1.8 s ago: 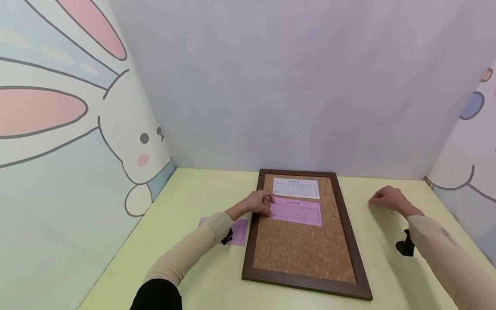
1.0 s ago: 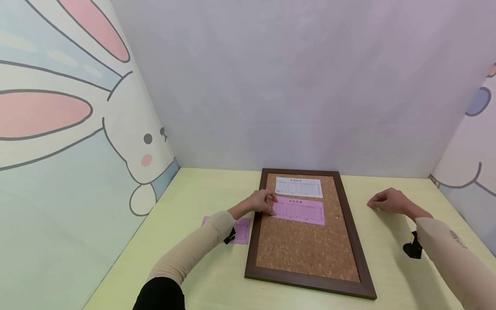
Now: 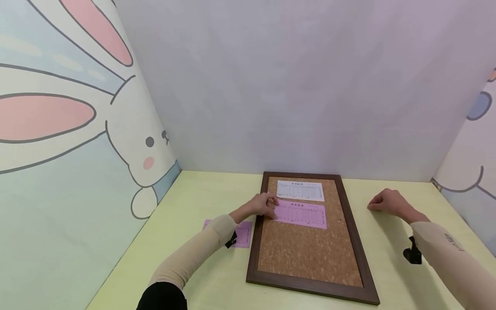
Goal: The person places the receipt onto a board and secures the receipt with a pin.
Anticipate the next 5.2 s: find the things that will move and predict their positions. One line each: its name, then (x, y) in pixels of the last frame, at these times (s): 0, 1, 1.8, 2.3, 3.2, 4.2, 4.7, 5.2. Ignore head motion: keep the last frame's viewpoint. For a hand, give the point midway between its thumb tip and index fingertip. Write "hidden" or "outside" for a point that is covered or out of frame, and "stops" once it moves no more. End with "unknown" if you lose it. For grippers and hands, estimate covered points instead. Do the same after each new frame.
orange thumbtack: hidden hidden (354, 199) (318, 194) (296, 204) (296, 205) (296, 206) hidden
right hand: (375, 210) (372, 209) (358, 202) (321, 197) (300, 207) stops

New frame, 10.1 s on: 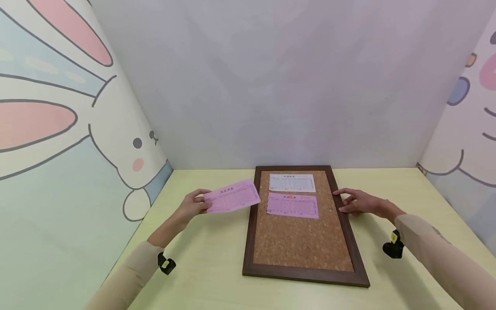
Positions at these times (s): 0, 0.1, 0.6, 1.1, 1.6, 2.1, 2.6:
pink paper receipt: (232, 197) (237, 198) (259, 205) (273, 209) (278, 215) (287, 217) (295, 233)
left hand: (210, 200) (216, 201) (238, 205) (249, 207) (256, 210) (259, 213) (269, 227)
right hand: (341, 204) (341, 205) (338, 200) (305, 199) (304, 208) (315, 213) (322, 229)

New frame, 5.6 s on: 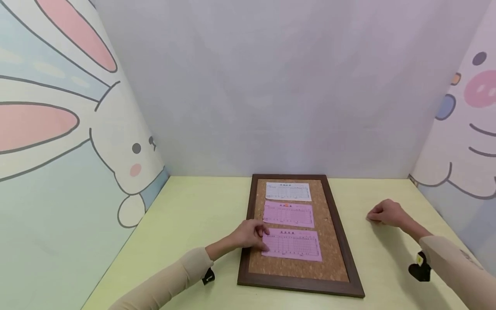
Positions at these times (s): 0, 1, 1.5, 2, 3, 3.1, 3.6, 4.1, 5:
dark green thumbtack: (368, 218) (303, 241) (303, 242) (302, 243) (302, 243) (302, 243) (309, 224) (310, 230) (312, 231)
right hand: (373, 219) (304, 246) stops

